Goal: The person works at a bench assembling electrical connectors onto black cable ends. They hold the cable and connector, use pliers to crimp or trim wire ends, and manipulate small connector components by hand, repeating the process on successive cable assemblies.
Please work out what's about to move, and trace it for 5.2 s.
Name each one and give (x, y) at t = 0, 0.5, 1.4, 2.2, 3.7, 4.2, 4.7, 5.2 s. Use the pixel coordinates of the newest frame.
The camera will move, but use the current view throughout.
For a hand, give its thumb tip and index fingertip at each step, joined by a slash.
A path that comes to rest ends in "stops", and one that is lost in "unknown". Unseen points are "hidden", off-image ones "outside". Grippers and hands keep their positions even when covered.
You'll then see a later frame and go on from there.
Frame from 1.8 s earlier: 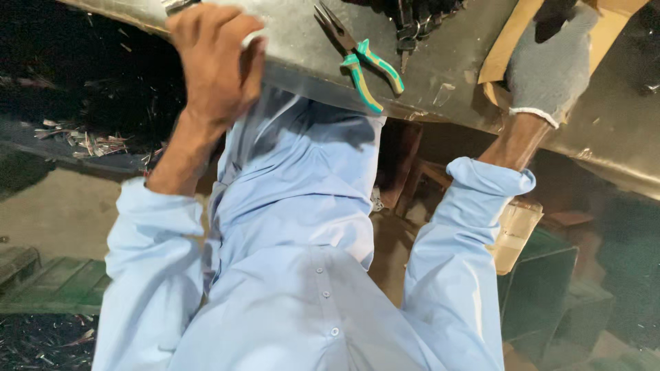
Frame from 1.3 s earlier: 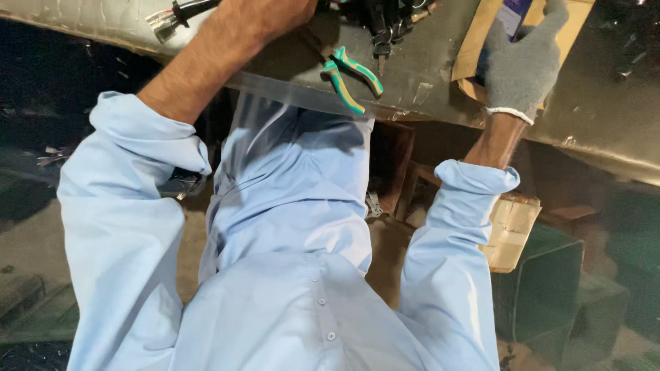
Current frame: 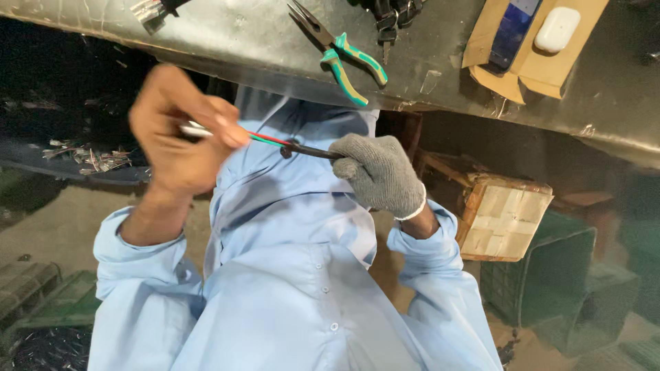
green and yellow needle-nose pliers: (335, 49) (335, 49) (335, 49) (338, 51) (325, 145) (322, 150) (318, 145) (319, 137)
black cable with switch and white connector: (315, 153) (255, 116) (400, 121) (340, 80) (365, 109) (345, 89) stops
left hand: (270, 138)/(235, 118) (163, 102)/(139, 39) (310, 158)/(313, 140) (290, 130)/(285, 104) (306, 158)/(300, 141) (308, 145)/(289, 119) (294, 130)/(287, 110) (299, 135)/(294, 120)
right hand: (333, 163)/(330, 153) (321, 153)/(321, 135) (312, 163)/(324, 143) (333, 120)/(339, 98) (325, 148)/(320, 132) (311, 159)/(324, 148) (307, 154)/(316, 140) (309, 143)/(318, 128)

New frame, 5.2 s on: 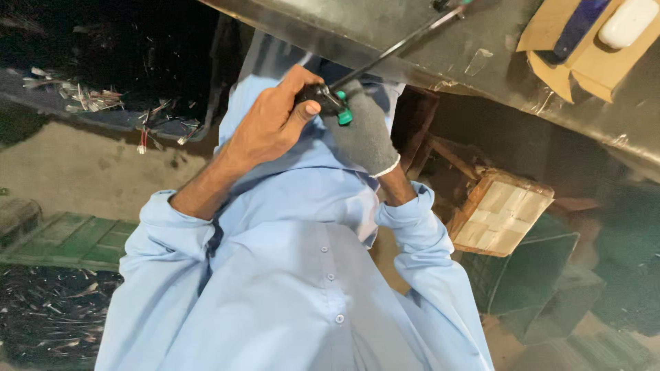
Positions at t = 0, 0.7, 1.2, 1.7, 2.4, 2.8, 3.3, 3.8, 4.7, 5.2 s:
green and yellow needle-nose pliers: (339, 107) (335, 109) (402, 15) outside outside outside outside outside outside (347, 102)
black cable with switch and white connector: (382, 58) (376, 42) hidden hidden hidden hidden hidden hidden hidden hidden
black cable with switch and white connector: hidden hidden hidden outside (348, 100) (289, 56) (411, 94) (416, 90) (393, 33) (389, 47)
left hand: (322, 103)/(317, 84) (324, 104)/(306, 81) (200, 4)/outside outside (300, 67)/(269, 53) (196, 24)/outside (322, 121)/(316, 104) (331, 114)/(334, 97) (328, 79)/(318, 34) (324, 113)/(312, 82)
right hand: (327, 112)/(338, 97) (318, 117)/(328, 103) (361, 33)/outside (476, 42)/(543, 8) (360, 112)/(360, 98) (345, 106)/(347, 84) (336, 114)/(337, 96) (336, 113)/(348, 97) (359, 75)/(393, 44) (328, 109)/(334, 102)

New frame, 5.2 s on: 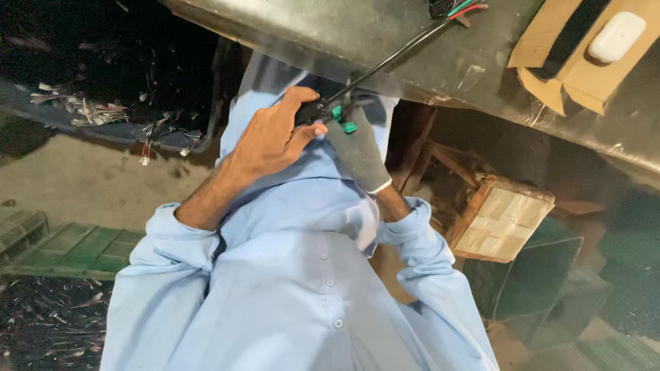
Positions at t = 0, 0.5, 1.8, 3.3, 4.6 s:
green and yellow needle-nose pliers: (344, 115) (344, 122) (342, 119) (389, 37) (389, 37)
left hand: (322, 127)/(310, 98) (318, 126)/(317, 113) (317, 119)/(312, 100) unknown
right hand: (326, 122)/(332, 116) (333, 125)/(331, 107) (325, 124)/(335, 107) (416, 42)/outside (359, 120)/(348, 118)

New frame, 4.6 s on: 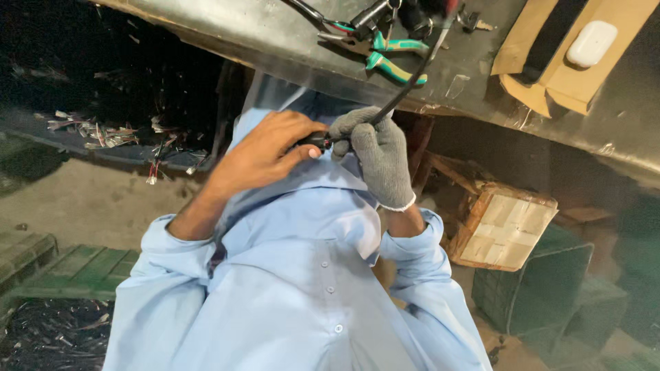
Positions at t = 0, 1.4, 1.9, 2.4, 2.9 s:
green and yellow needle-nose pliers: (376, 53) (376, 53) (384, 120) (335, 136) (340, 147)
black cable with switch and white connector: (392, 105) (388, 94) (369, 81) (377, 109) (375, 87)
left hand: (312, 148)/(314, 114) (328, 143)/(331, 125) (319, 137)/(303, 97) (319, 149)/(315, 131) (321, 144)/(308, 115)
right hand: (355, 130)/(344, 128) (338, 132)/(341, 125) (368, 101)/(388, 88) (334, 139)/(331, 121) (327, 155)/(342, 142)

